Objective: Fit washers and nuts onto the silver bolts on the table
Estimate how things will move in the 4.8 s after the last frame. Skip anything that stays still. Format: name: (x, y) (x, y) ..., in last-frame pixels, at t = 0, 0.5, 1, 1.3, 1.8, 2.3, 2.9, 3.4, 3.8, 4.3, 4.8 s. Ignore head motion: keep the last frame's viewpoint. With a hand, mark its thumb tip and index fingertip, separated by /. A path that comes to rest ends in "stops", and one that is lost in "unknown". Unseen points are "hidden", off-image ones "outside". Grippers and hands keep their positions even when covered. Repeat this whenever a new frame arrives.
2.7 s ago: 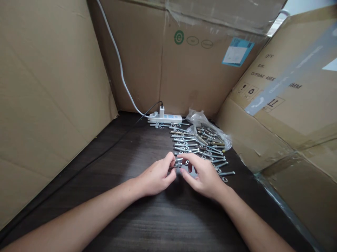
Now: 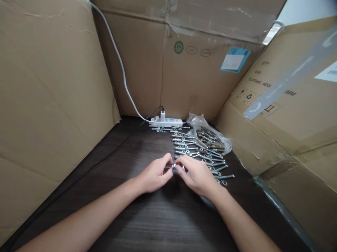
silver bolt: (170, 167) (173, 168) (179, 162) (177, 159) (207, 137) hidden hidden hidden hidden hidden hidden
silver bolt: (190, 164) (190, 164) (190, 164) (190, 164) (190, 164) (190, 164) (183, 163) (176, 158) (178, 157) (175, 160) (175, 156)
left hand: (172, 170)/(171, 170) (174, 171)/(174, 170) (175, 164)/(170, 172) (177, 166)/(179, 168) (170, 166)/(174, 169) (170, 168)/(173, 169) (174, 165)/(174, 164) (172, 156)/(172, 151) (173, 163)/(177, 151) (173, 172)/(178, 152) (174, 166)/(176, 146)
right hand: (177, 167)/(176, 166) (176, 167)/(181, 175) (185, 159)/(187, 169) (179, 164)/(176, 161) (207, 137)/(205, 135) (200, 160)/(197, 161) (195, 166)/(192, 166) (183, 167)/(181, 164) (181, 166)/(180, 163) (176, 169)/(174, 162) (195, 163)/(190, 161)

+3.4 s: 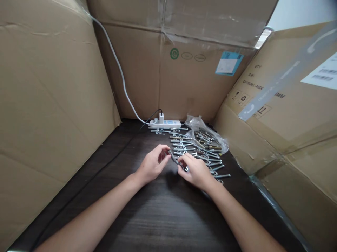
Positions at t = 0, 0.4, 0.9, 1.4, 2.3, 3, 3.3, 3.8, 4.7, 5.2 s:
silver bolt: (174, 158) (176, 158) (173, 161) (173, 157) (173, 159) (174, 161) (175, 163) (179, 168) stops
silver flat washer: (180, 169) (180, 169) (180, 169) (180, 169) (180, 169) (180, 169) (181, 168) (180, 158) stops
left hand: (170, 156)/(170, 152) (171, 163)/(174, 152) (171, 172)/(176, 153) (172, 166)/(174, 147) (172, 168)/(175, 149) (173, 171)/(178, 152) (174, 174)/(178, 153) (180, 183)/(183, 158) (180, 181)/(186, 158) (180, 182)/(182, 159)
right hand: (181, 167)/(179, 165) (178, 166)/(177, 164) (173, 169)/(172, 162) (192, 163)/(188, 162) (188, 169)/(184, 167) (182, 172)/(182, 170) (183, 166)/(182, 167) (183, 158)/(181, 159) (184, 156)/(181, 157) (181, 160)/(180, 159)

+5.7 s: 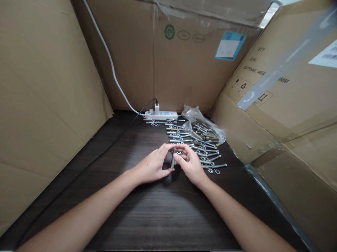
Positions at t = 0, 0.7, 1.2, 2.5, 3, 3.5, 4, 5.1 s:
silver bolt: (173, 160) (170, 155) (168, 152) (176, 162) (175, 161) (172, 162) (170, 159) (176, 160)
silver spring washer: hidden hidden (180, 161) (177, 149) (176, 151) (174, 153) hidden hidden
silver hex nut: hidden hidden hidden hidden hidden hidden (185, 160) (180, 149)
left hand: (171, 169)/(179, 148) (170, 166)/(174, 147) (165, 161)/(172, 142) (176, 175)/(181, 152) (172, 171)/(180, 150) (168, 169)/(180, 152) (167, 166)/(178, 150) (173, 170)/(181, 148)
right hand: (175, 155)/(174, 149) (174, 158)/(172, 150) (185, 160)/(182, 160) (179, 150)/(176, 150) (178, 152)/(175, 150) (177, 151)/(173, 150) (182, 150)/(179, 149) (183, 147)/(177, 145)

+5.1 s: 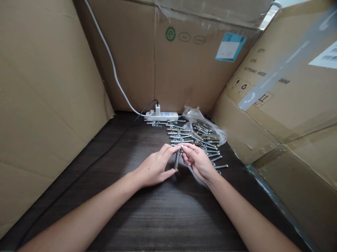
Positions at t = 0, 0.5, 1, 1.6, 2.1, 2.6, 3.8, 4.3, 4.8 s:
silver bolt: (177, 160) (178, 161) (175, 167) (176, 167) (177, 169) (176, 168) stops
silver hex nut: (181, 149) (181, 150) (177, 155) stops
left hand: (174, 171)/(182, 148) (175, 171)/(182, 150) (173, 176)/(182, 152) (173, 177)/(181, 155) (173, 178)/(182, 155) (173, 177)/(182, 154) stops
right hand: (184, 148)/(179, 146) (182, 149)/(178, 148) (177, 155)/(175, 155) (178, 157)/(178, 156) (178, 159)/(178, 158) (178, 158)/(177, 157) (182, 155)/(178, 155) stops

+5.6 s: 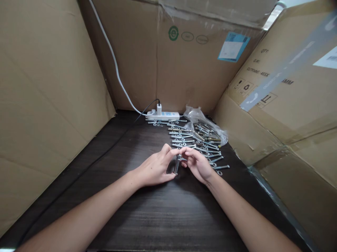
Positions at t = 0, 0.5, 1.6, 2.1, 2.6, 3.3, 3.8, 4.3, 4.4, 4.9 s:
silver bolt: (177, 165) (177, 164) (175, 163) (176, 163) (176, 162) (173, 161) (175, 163) (178, 155) (178, 154) (175, 154)
silver hex nut: (180, 157) (180, 156) (178, 154) (178, 154) (178, 154) (175, 152) (177, 155) (182, 149) (182, 148) (176, 151)
left hand: (174, 174)/(182, 153) (174, 172)/(182, 152) (173, 171)/(181, 152) (172, 171)/(181, 151) (171, 169)/(179, 151) (171, 169)/(178, 150) (172, 172)/(179, 153) (175, 164)/(172, 165) (175, 163)/(171, 167) (174, 161)/(174, 163)
right hand: (186, 154)/(181, 154) (186, 152)/(181, 154) (184, 152)/(181, 153) (186, 150)/(179, 151) (187, 148)/(177, 151) (184, 151)/(177, 150) (179, 157)/(175, 155) (183, 150)/(180, 147) (183, 150)/(180, 147) (177, 153)/(174, 153)

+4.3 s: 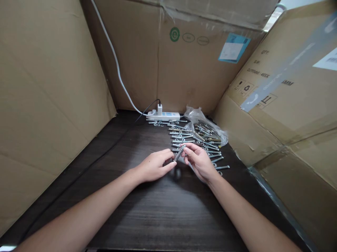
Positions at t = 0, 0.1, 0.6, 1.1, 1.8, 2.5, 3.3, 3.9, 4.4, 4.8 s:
silver bolt: (179, 155) (178, 154) (175, 153) (210, 125) (204, 127) hidden hidden hidden hidden hidden
silver bolt: hidden hidden hidden (179, 150) (179, 150) (179, 150) (176, 153) (173, 154) stops
left hand: (175, 164)/(173, 165) (175, 163)/(171, 166) (175, 161)/(174, 163) (168, 158)/(170, 161) (165, 156)/(169, 159) (164, 157)/(174, 153) (167, 155)/(168, 154) (165, 154)/(165, 155) (166, 153)/(167, 153) (167, 152)/(168, 153)
right hand: (183, 150)/(180, 147) (183, 150)/(180, 147) (177, 153)/(174, 153) (207, 125)/(206, 125) (205, 126)/(203, 125) (199, 147)/(197, 148) (189, 154)/(186, 152) (183, 156)/(180, 155) stops

